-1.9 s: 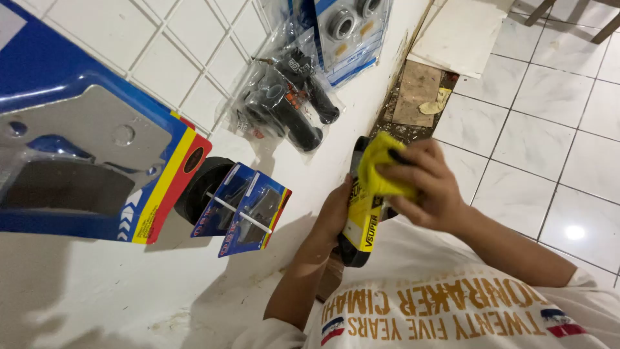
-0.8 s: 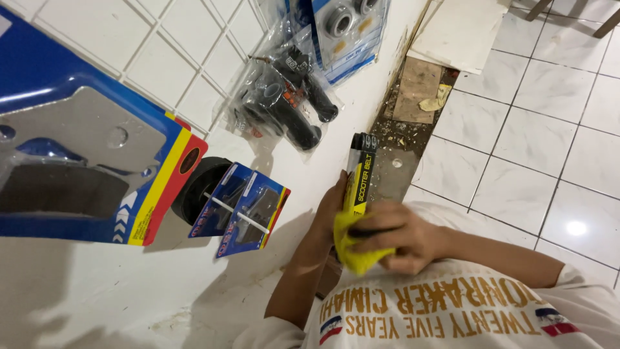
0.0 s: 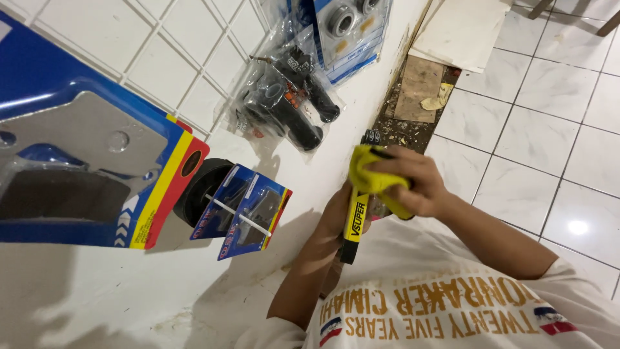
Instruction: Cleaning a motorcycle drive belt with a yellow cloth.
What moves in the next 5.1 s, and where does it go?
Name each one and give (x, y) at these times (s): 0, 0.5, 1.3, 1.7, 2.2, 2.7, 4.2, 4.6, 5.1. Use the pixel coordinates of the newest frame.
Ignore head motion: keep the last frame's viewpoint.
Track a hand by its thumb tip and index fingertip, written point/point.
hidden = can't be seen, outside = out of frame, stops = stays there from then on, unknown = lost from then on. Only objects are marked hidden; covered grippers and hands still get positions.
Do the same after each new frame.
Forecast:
black drive belt in yellow sleeve: (357, 208) (353, 185) (375, 175) (399, 228) (387, 213) (364, 202) (384, 215) (367, 208) (381, 193)
yellow cloth: (376, 175) (355, 231) (408, 213) (441, 194) (430, 185) (400, 180) (425, 179) (400, 176) (423, 154)
left hand: (347, 175)/(370, 183) (340, 177)/(363, 187) (362, 179)/(384, 180) (383, 214)/(379, 194) (363, 188)/(364, 199) (344, 178)/(361, 188) (361, 187)/(371, 198) (351, 178)/(373, 188) (366, 186)/(372, 185)
right hand: (397, 189)/(374, 167) (378, 245)/(351, 237) (411, 214)/(389, 193) (439, 178)/(399, 177) (432, 178)/(412, 158) (414, 203)/(397, 174) (422, 166)/(392, 155) (403, 196)/(392, 168) (423, 168)/(427, 134)

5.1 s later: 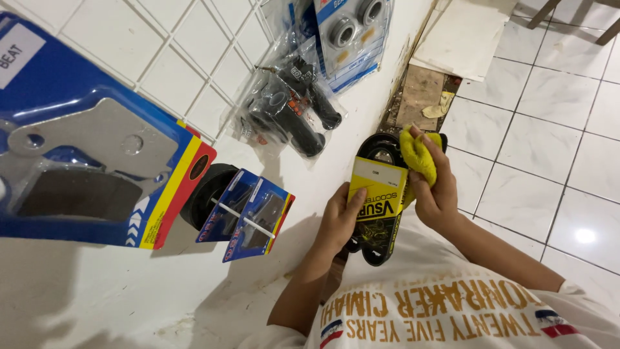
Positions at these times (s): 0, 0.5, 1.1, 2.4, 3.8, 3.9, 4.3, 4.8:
black drive belt in yellow sleeve: (377, 197) (354, 183) (369, 189) (365, 185) (366, 192) (366, 194) (363, 202) (362, 206)
yellow cloth: (418, 158) (415, 170) (398, 129) (391, 124) (410, 145) (407, 142) (389, 156) (383, 166)
left hand: (362, 190)/(369, 190) (343, 186)/(340, 182) (365, 197)/(350, 195) (363, 191)/(361, 187) (352, 188)/(365, 182) stops
right hand: (418, 173)/(421, 139) (418, 170)/(429, 142) (383, 161)/(380, 125) (375, 148)/(369, 128) (413, 138)/(422, 95) (409, 141)/(421, 96) (390, 170)/(393, 143) (391, 184)/(388, 151)

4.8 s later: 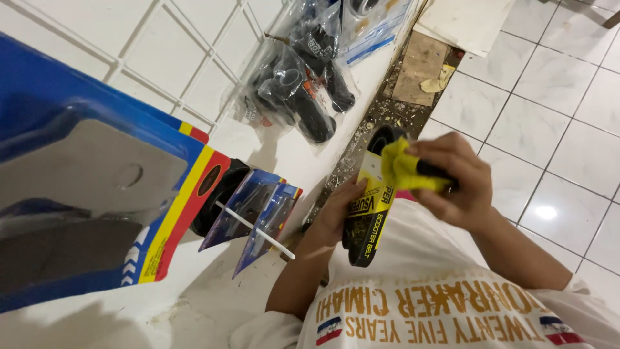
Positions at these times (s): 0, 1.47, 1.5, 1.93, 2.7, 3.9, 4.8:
black drive belt in yellow sleeve: (372, 199) (376, 189) (376, 189) (376, 188) (378, 199) (397, 228) (391, 222)
yellow cloth: (409, 169) (392, 240) (393, 228) (396, 243) (424, 183) (456, 176) (450, 178)
left hand: (363, 180)/(380, 173) (364, 176)/(383, 174) (364, 177)/(382, 174) (364, 172)/(381, 170) (369, 181)/(383, 178) (389, 213)/(404, 197) (382, 205)/(395, 189)
right hand: (417, 189)/(416, 151) (408, 251)/(389, 223) (406, 249)/(388, 220) (415, 249)/(393, 227) (431, 203)/(427, 169) (476, 176)/(448, 162) (465, 177)/(443, 152)

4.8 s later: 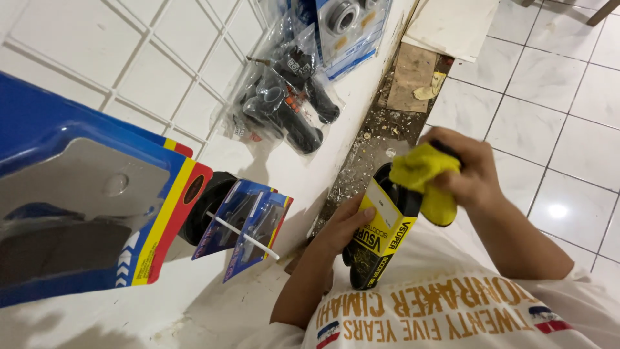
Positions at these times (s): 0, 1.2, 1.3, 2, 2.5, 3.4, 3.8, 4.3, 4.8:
black drive belt in yellow sleeve: (382, 228) (381, 223) (371, 218) (363, 200) (364, 196) (362, 189) (359, 180) (366, 180) (402, 208)
yellow cloth: (427, 178) (424, 184) (399, 204) (384, 216) (398, 200) (399, 190) (427, 209) (437, 231) (468, 190)
left hand: (372, 211)/(384, 195) (371, 204)/(384, 192) (364, 193)/(379, 188) (352, 181)/(377, 184) (352, 178)/(376, 181) (347, 174)/(373, 172) (340, 172)/(357, 166) (357, 176)/(356, 164) (347, 184)/(403, 194)
right hand: (440, 176)/(419, 155) (435, 195)/(423, 163) (415, 221)/(405, 186) (396, 237)/(386, 203) (408, 216)/(393, 188) (406, 199)/(391, 173) (443, 213)/(417, 197) (433, 225)/(411, 205) (472, 191)/(449, 165)

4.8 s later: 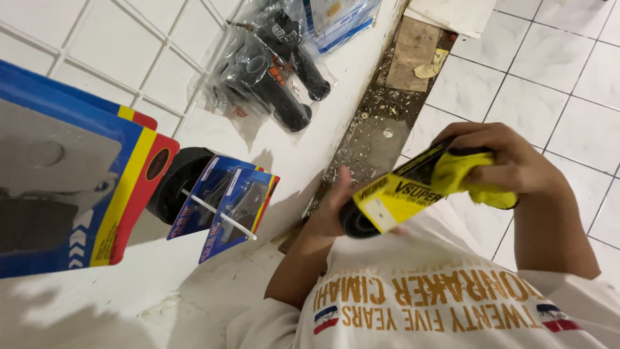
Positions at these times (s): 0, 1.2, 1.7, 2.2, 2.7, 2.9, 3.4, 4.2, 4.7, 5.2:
black drive belt in yellow sleeve: (399, 193) (371, 160) (373, 186) (377, 187) (377, 174) (380, 180) (373, 193) (374, 191) (368, 171) (379, 189)
yellow cloth: (469, 175) (352, 197) (380, 155) (390, 151) (371, 183) (400, 144) (380, 172) (394, 161) (421, 153) (432, 168)
left hand: (343, 168)/(401, 178) (336, 166)/(374, 164) (347, 175)/(378, 174) (354, 179)/(376, 165) (348, 174)/(374, 168) (349, 177)/(373, 166) (346, 183)/(376, 168) (351, 184)/(372, 169) (357, 203)/(364, 156) (375, 224)/(378, 179)
right hand: (472, 176)/(449, 149) (367, 218)/(356, 196) (381, 183)/(376, 157) (392, 170)/(393, 141) (388, 183)/(382, 162) (401, 166)/(402, 138) (387, 183)/(384, 159) (392, 173)/(395, 150) (424, 164)/(424, 131) (446, 177)/(432, 159)

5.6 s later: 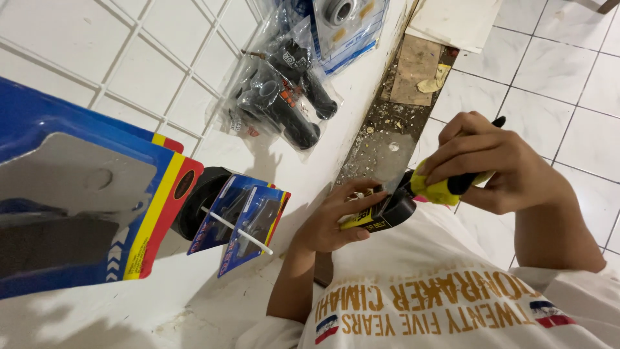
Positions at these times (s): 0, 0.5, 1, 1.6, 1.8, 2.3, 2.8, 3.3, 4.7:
black drive belt in yellow sleeve: (382, 207) (380, 208) (383, 205) (376, 202) (375, 200) (380, 204) (376, 206) (379, 204) (362, 196)
yellow cloth: (438, 184) (429, 191) (432, 185) (415, 202) (412, 200) (419, 200) (413, 209) (427, 189) (417, 169)
left hand: (370, 236)/(381, 194) (368, 233)/(380, 193) (366, 230)/(381, 190) (379, 221)/(385, 184) (377, 219)/(383, 183) (377, 220)/(386, 186) (378, 220)/(386, 187) (364, 226)/(380, 190) (322, 191)/(353, 181)
right hand: (454, 192)/(433, 182) (442, 199)/(420, 186) (447, 195)/(424, 175) (428, 213)/(407, 196) (425, 209)/(406, 193) (436, 207)/(412, 192) (419, 219)/(398, 201) (437, 200)/(418, 179) (424, 169)/(413, 147)

